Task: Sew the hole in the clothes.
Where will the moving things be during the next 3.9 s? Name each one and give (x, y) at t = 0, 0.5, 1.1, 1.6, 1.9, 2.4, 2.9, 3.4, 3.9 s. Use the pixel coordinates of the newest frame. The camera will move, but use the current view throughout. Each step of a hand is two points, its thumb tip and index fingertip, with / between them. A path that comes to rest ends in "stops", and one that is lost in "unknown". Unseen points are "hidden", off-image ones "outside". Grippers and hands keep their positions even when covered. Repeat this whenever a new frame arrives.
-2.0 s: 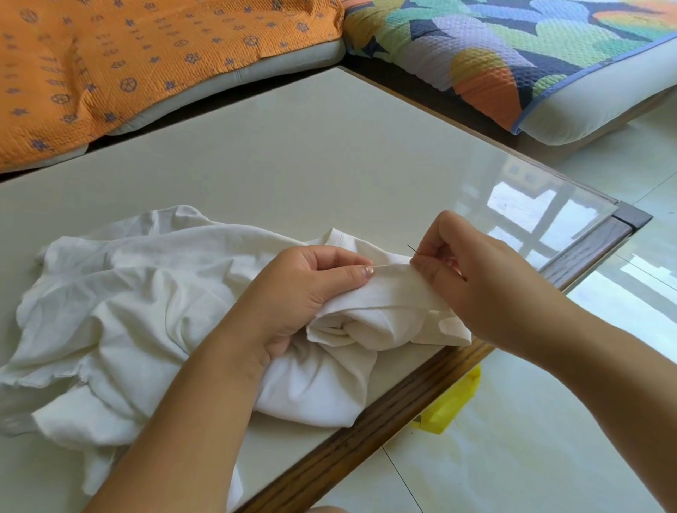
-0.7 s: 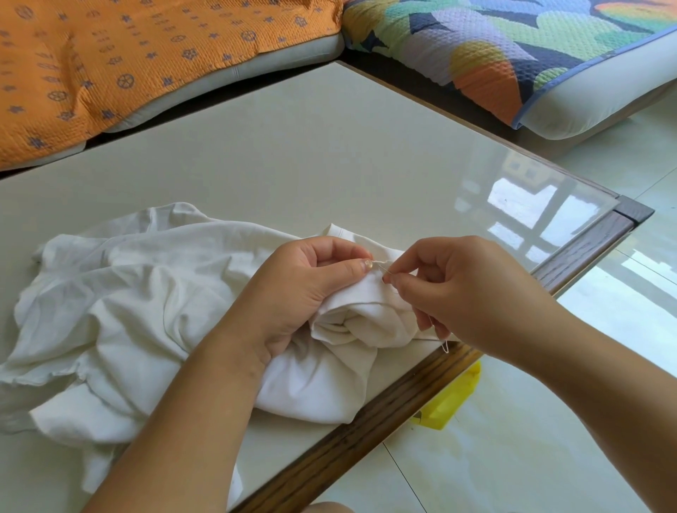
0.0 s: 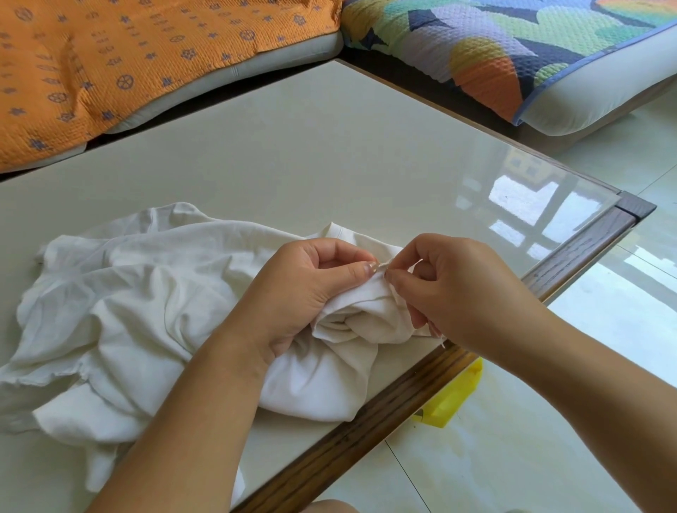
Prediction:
sewing needle with white thread: (382, 267) (382, 265) (384, 263) (384, 263) (383, 262) (383, 261) (386, 256) (380, 252) (379, 256)
left hand: (371, 266)/(376, 264) (366, 258)/(373, 258) (368, 257)/(374, 256) (375, 261)/(381, 260) (373, 255)/(381, 254) (367, 251)/(373, 250) (378, 260)/(385, 259) (398, 273)/(401, 276) (400, 272)/(398, 274)
right hand: (393, 265)/(391, 280) (390, 267)/(388, 278) (402, 270)/(394, 279) (404, 263)/(391, 272) (404, 264)/(388, 271) (395, 265)/(390, 275) (391, 260)/(393, 275) (387, 260)/(386, 267) (385, 264)/(384, 270)

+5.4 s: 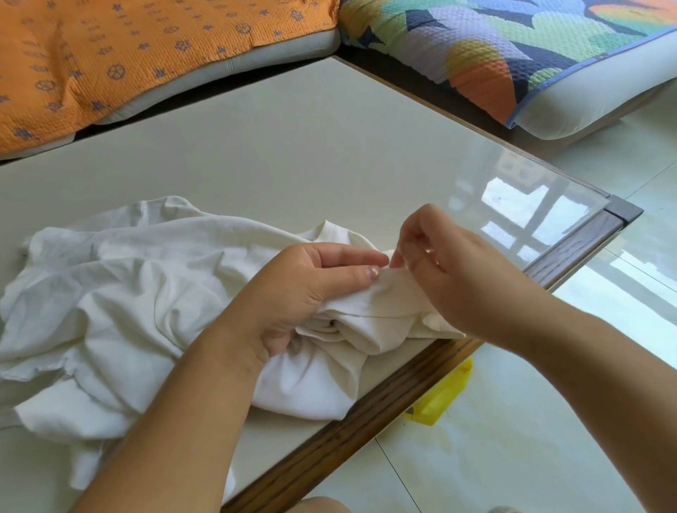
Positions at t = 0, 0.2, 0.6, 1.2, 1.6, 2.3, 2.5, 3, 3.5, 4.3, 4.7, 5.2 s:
sewing needle with white thread: (396, 252) (388, 246) (402, 253) (439, 178) (422, 228) (412, 248) (427, 215) (418, 227) (351, 262) (363, 267) (366, 244) (358, 257)
left hand: (377, 274)/(389, 264) (368, 269)/(382, 256) (364, 270)/(373, 255) (374, 275)/(378, 258) (368, 274)/(373, 256) (370, 295)/(349, 259) (363, 232)/(351, 239) (353, 233)/(360, 239) (334, 249)/(355, 256) (343, 267)/(358, 279) (345, 266)/(361, 278) (348, 269)/(366, 280)
right hand: (405, 240)/(402, 248) (395, 250)/(399, 258) (414, 258)/(415, 265) (427, 197)/(423, 210) (422, 235)/(414, 250) (409, 254)/(402, 273) (420, 229)/(415, 240) (419, 239)/(410, 246) (364, 263)/(358, 272) (378, 255)/(376, 259) (369, 243)/(365, 269) (364, 254)/(359, 269)

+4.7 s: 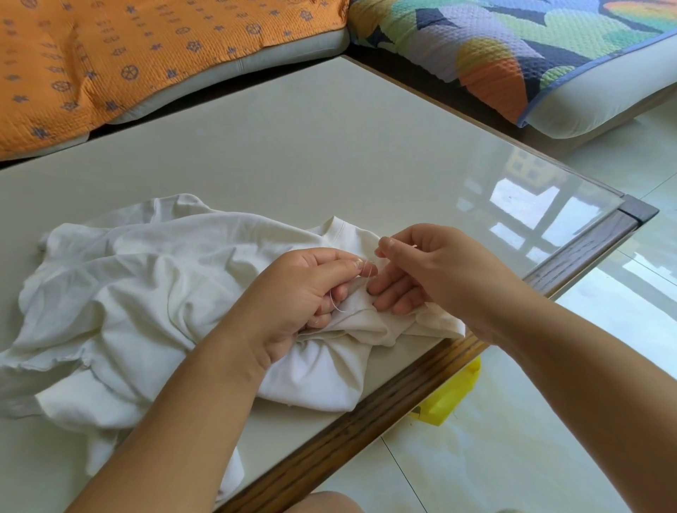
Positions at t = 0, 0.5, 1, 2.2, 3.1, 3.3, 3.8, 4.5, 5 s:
sewing needle with white thread: (377, 241) (368, 255) (393, 247) (419, 221) (433, 210) (455, 202) (516, 182) (391, 240) (345, 265)
left hand: (355, 263)/(371, 276) (358, 266)/(376, 277) (331, 250)/(346, 259) (343, 278)/(353, 276) (363, 275)/(366, 271) (359, 276)/(362, 276) (351, 282)/(355, 284) (346, 235)/(352, 241) (337, 252)/(354, 262)
right hand: (379, 240)/(375, 267) (374, 252)/(369, 266) (397, 259)/(397, 264) (420, 243)/(420, 239) (432, 229)/(433, 227) (453, 218)/(451, 215) (499, 199)/(491, 193) (407, 255)/(391, 253) (367, 268)/(349, 272)

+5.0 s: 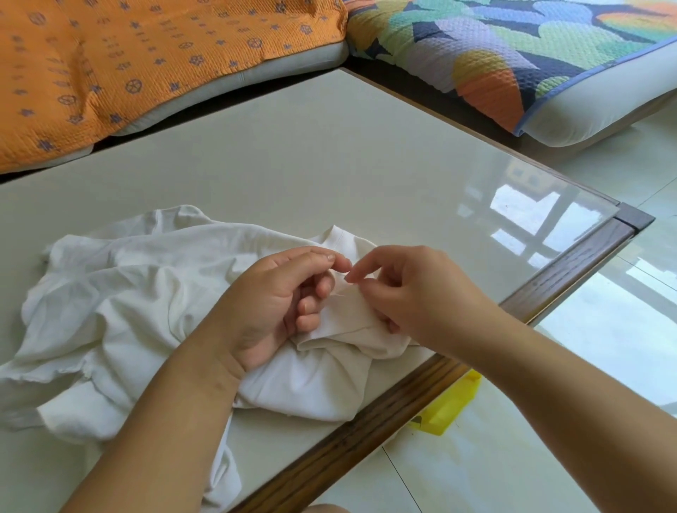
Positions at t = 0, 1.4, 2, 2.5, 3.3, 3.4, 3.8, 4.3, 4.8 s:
sewing needle with white thread: (343, 275) (410, 244) (410, 246) (418, 243) (440, 236) (453, 230) (515, 205) (509, 184) (514, 154)
left hand: (334, 263)/(351, 272) (331, 275)/(320, 285) (343, 265)/(325, 290) (351, 274)/(358, 303) (358, 294)/(362, 300) (356, 296)/(361, 300) (349, 299)/(357, 304) (354, 293)/(360, 294) (364, 289)/(371, 295)
right hand: (364, 278)/(346, 282) (412, 256)/(407, 253) (413, 260)/(408, 256) (417, 257)/(412, 253) (428, 249)/(423, 245) (436, 242)/(433, 238) (502, 217)/(496, 212) (499, 197)/(496, 186) (508, 169)/(499, 154)

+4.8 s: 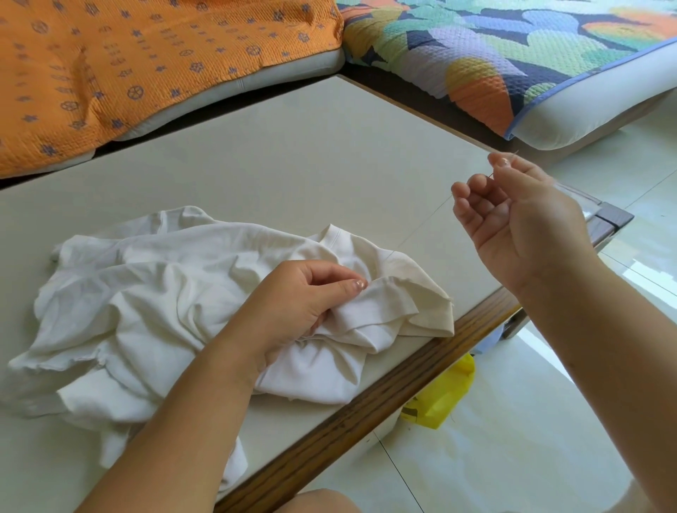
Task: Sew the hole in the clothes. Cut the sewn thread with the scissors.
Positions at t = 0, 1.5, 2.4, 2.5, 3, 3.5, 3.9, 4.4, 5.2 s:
white garment: (208, 307) (158, 323) (98, 339) (97, 339) (73, 347) (70, 379) (68, 386) (65, 400) (70, 395)
sewing needle with white thread: (497, 155) (236, 347) (219, 313) (218, 315) (234, 347) stops
left hand: (359, 283)/(366, 288) (217, 350)/(224, 358) (176, 351)/(185, 352) (174, 352)/(187, 352) (155, 359)/(168, 340) (157, 408)/(168, 361) (141, 429)/(152, 372) (140, 457)/(151, 390) (122, 431)/(151, 391)
right hand: (492, 170)/(484, 156) (248, 328)/(243, 338) (239, 303)/(244, 311) (237, 295)/(238, 296) outside outside outside outside outside

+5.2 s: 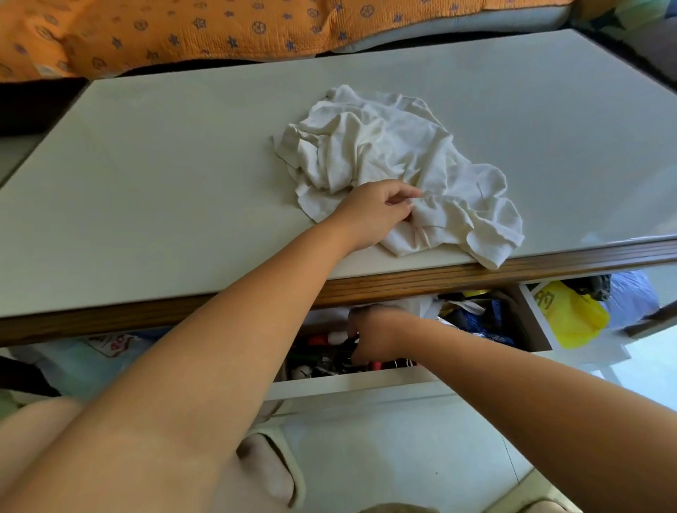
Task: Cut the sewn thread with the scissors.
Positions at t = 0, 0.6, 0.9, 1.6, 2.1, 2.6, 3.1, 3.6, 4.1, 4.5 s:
white garment: (391, 170) (389, 163) (399, 153) stops
black-handled scissors: hidden (484, 212) (490, 156) (499, 167) (507, 200) (505, 200) (504, 201) (501, 194) (496, 174) (480, 188)
left hand: (407, 204)/(421, 193) (404, 203)/(419, 196) (448, 197)/(442, 200) (436, 161)/(442, 160) (442, 167)/(447, 166) (442, 167)/(449, 167) (442, 168)/(449, 168) (435, 180)/(449, 174) (448, 180)/(451, 181) (430, 181)/(437, 183)
right hand: (350, 357)/(349, 335) (513, 234)/(499, 219) (497, 181)/(492, 184) (513, 188)/(507, 192) (510, 215)/(525, 220) (506, 214)/(521, 219) (506, 216)/(518, 219) (519, 208)/(505, 222) (512, 199)/(494, 206) (490, 235)/(471, 231)

